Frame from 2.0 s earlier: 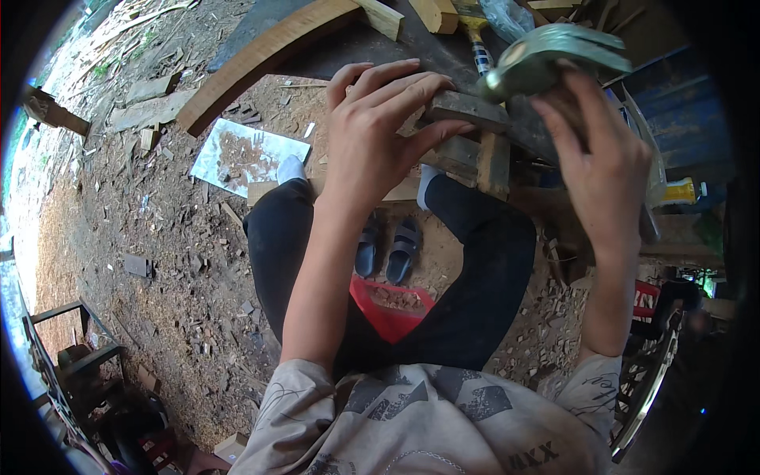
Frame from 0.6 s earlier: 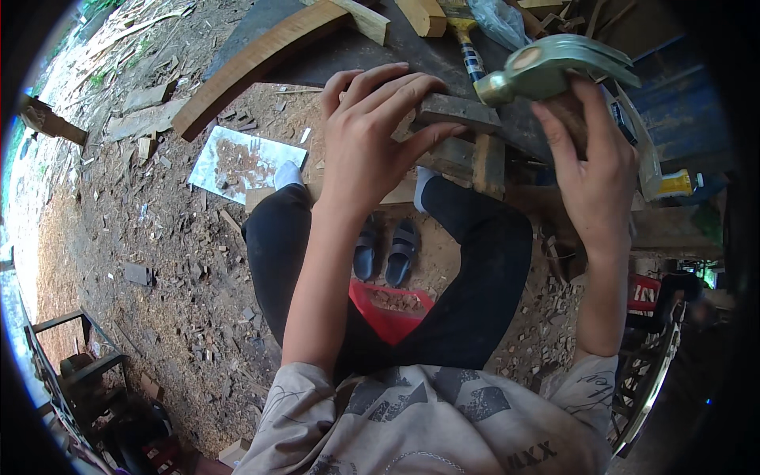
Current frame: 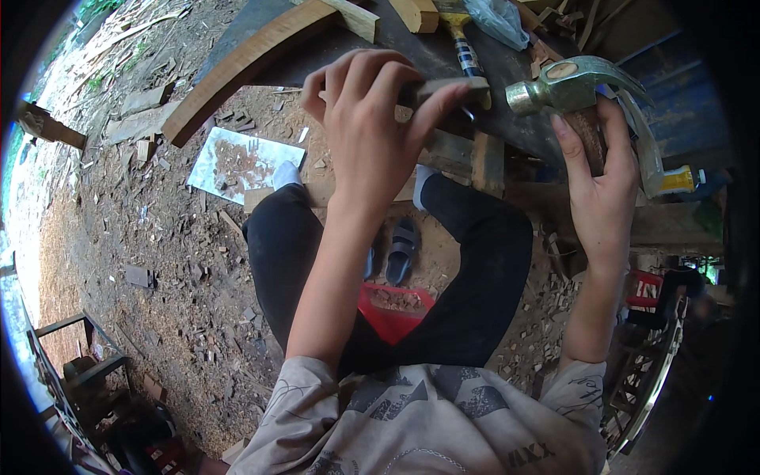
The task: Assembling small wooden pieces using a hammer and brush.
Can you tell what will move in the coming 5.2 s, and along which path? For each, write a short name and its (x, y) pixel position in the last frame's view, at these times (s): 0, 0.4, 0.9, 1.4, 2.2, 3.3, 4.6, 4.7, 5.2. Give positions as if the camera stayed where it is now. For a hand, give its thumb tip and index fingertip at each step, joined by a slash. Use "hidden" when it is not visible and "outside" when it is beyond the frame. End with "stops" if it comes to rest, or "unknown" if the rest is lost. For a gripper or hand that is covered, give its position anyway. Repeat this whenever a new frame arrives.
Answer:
claw hammer with wooden handle: (579, 115) (573, 100) (621, 44) (616, 30) (627, 45) (573, 99) (579, 101) (581, 101) (574, 111)
small dark wooden block with a nail: (444, 91) (428, 69) (427, 67) (425, 63) (426, 59) (448, 27) (490, 81) (479, 76) (443, 72)
left hand: (459, 97)/(423, 77) (428, 69)/(412, 56) (424, 75)/(418, 57) (421, 74)/(416, 59) (415, 70)/(415, 56) (383, 53)/(411, 39) (472, 104)/(461, 73) (463, 101)/(455, 73) (419, 93)/(413, 71)
right hand: (565, 122)/(580, 91) (564, 115)/(577, 78) (588, 29)/(599, 3) (594, 13)/outside (566, 3)/outside (566, 99)/(560, 86) (580, 110)/(564, 88) (580, 111)/(565, 90) (573, 119)/(562, 95)

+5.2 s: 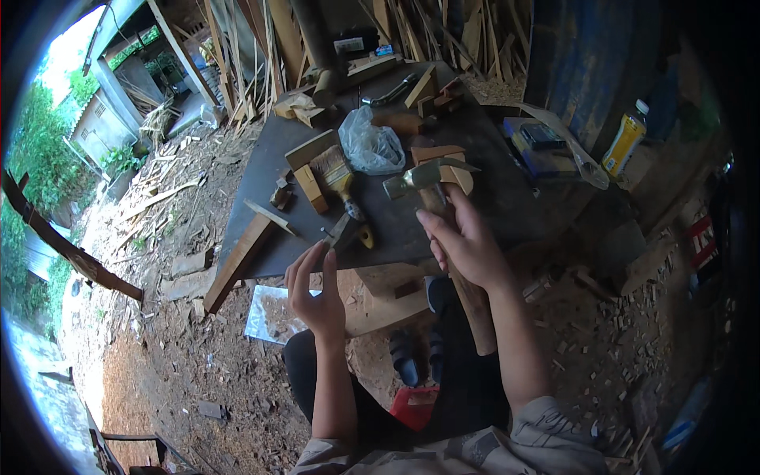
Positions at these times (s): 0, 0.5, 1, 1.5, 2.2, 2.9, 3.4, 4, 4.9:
claw hammer with wooden handle: (435, 202) (428, 206) (433, 203) (439, 198) (439, 202) (379, 283) (368, 308) (376, 314) (390, 294)
small dark wooden block with a nail: (340, 234) (336, 238) (314, 250) (323, 266) (312, 273) (306, 243) (371, 245) (382, 248) (350, 256)
left hand: (331, 255)/(320, 245) (325, 262)/(313, 248) (318, 246)/(313, 236) (301, 249)/(326, 243) (334, 263)/(325, 261) (330, 237)/(325, 241) (399, 251)/(373, 235) (409, 257)/(383, 235) (373, 257)/(351, 242)
right hand: (426, 215)/(426, 194) (423, 221)/(427, 190) (423, 221)/(425, 195) (427, 212)/(425, 192) (426, 217)/(426, 190) (382, 304)/(377, 273) (370, 322)/(361, 290) (382, 324)/(376, 304) (393, 310)/(389, 287)

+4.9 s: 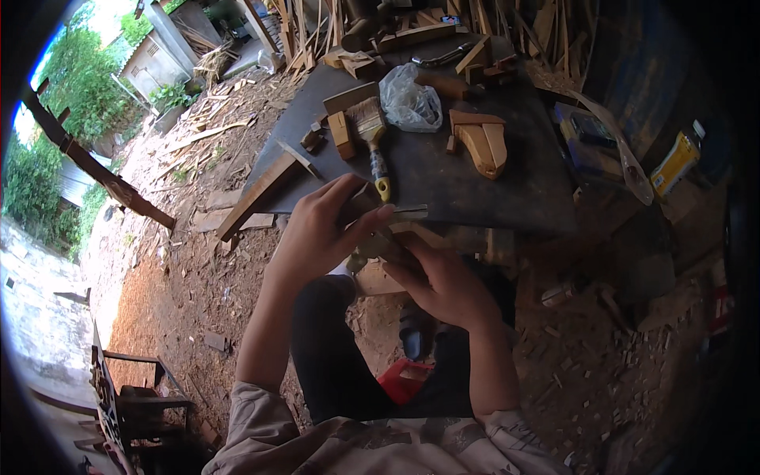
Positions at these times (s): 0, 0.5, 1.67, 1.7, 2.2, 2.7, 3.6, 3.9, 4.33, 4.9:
claw hammer with wooden handle: (394, 253) (389, 266) (400, 258) (397, 258) (386, 270) (392, 269) (389, 270) (386, 271) (373, 280) (375, 301)
small dark wooden block with a nail: (360, 204) (384, 218) (371, 202) (369, 199) (378, 211) (360, 205) (355, 209) (356, 218) (326, 217) (336, 241)
left hand: (382, 210)/(364, 191) (410, 228)/(392, 198) (397, 210)/(378, 189) (397, 208)/(378, 187) (405, 220)/(384, 197) (386, 213)/(367, 198) (370, 200)/(381, 207) (353, 188)/(377, 208) (345, 204)/(337, 220) (352, 235)/(340, 244)
right hand: (392, 269)/(396, 245) (386, 281)/(385, 254) (398, 273)/(404, 249) (397, 275)/(403, 251) (389, 289)/(390, 259) (392, 285)/(392, 250) (387, 282)/(390, 257) (384, 283)/(386, 257) (374, 291)/(375, 265) (379, 317)/(376, 291)

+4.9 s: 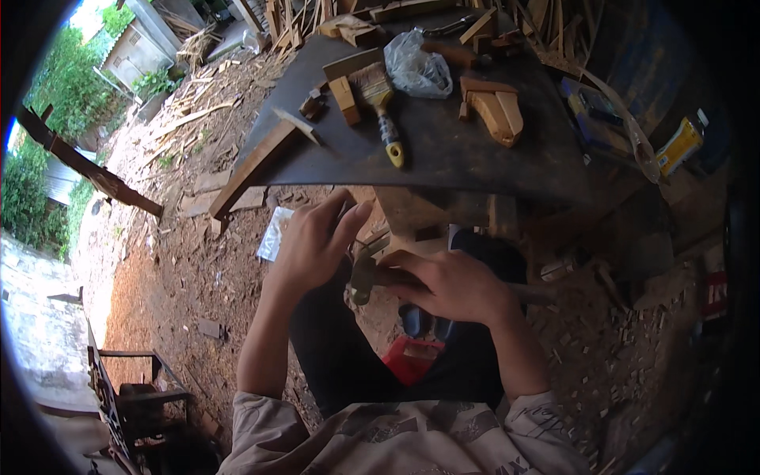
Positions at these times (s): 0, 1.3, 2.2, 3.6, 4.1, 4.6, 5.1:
claw hammer with wooden handle: (389, 277) (419, 300) (411, 354) (437, 360) (424, 320) (410, 331) (404, 402)
small dark wooden block with a nail: (346, 211) (367, 246) (372, 275) (372, 303) (362, 301) (373, 299) (331, 397)
left hand: (365, 205)/(348, 215) (388, 251)/(372, 255) (384, 303)/(374, 265) (377, 317)/(373, 299) (364, 268)/(380, 292) (371, 277)/(375, 279) (281, 350)/(289, 325)
right hand: (395, 293)/(390, 266) (453, 310)/(424, 287) (417, 366)/(407, 328) (435, 381)/(451, 351) (471, 340)/(484, 313) (463, 346)/(482, 328) (450, 415)/(472, 390)

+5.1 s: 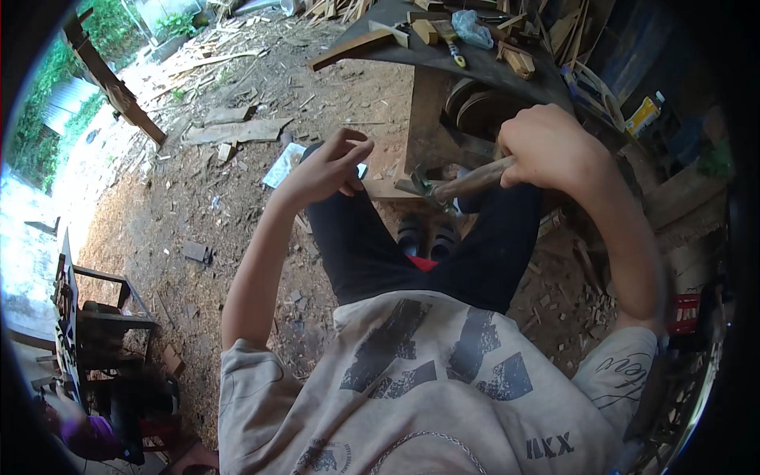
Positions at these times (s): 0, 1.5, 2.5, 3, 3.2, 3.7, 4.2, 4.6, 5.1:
claw hammer with wooden handle: (475, 180) (455, 207) (422, 237) (418, 240) (419, 240) (420, 227) (422, 227) (419, 232) (414, 234)
left hand: (370, 142)/(364, 144) (406, 188)/(408, 195) (389, 190)/(398, 197) (392, 191)/(400, 198) (394, 192)/(402, 198) (394, 188)/(403, 195) (399, 183)/(410, 192) (395, 179)/(410, 188) (392, 179)/(409, 188)
right hand: (514, 182)/(527, 159) (477, 211)/(475, 213) (425, 250)/(428, 248) (426, 250)/(429, 250) (427, 249)/(430, 249) (429, 235)/(435, 233) (430, 238)/(432, 237) (419, 247)/(421, 246) (411, 246)/(411, 248)

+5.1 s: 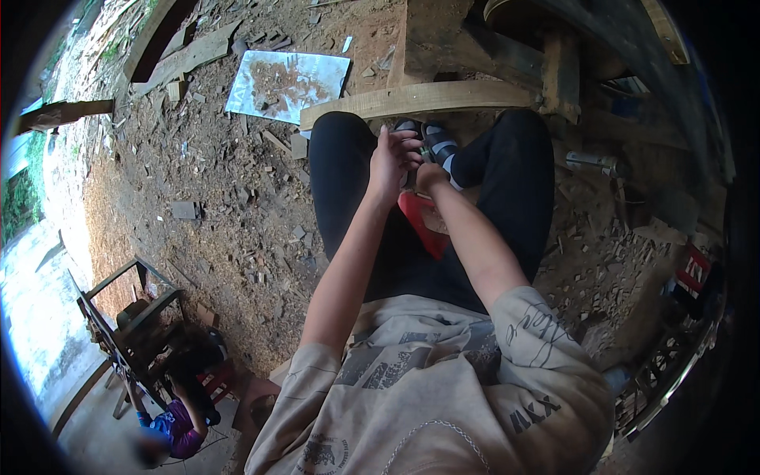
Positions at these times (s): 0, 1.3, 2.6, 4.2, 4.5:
left hand: (388, 127)/(417, 133) (419, 145)/(423, 155) (435, 156)/(438, 164) (453, 165)/(454, 170) (454, 167)/(454, 172)
right hand: (423, 177)/(423, 175) (426, 177)/(427, 177) (422, 138)/(429, 144) (419, 175)/(417, 179) (418, 175)/(415, 179)

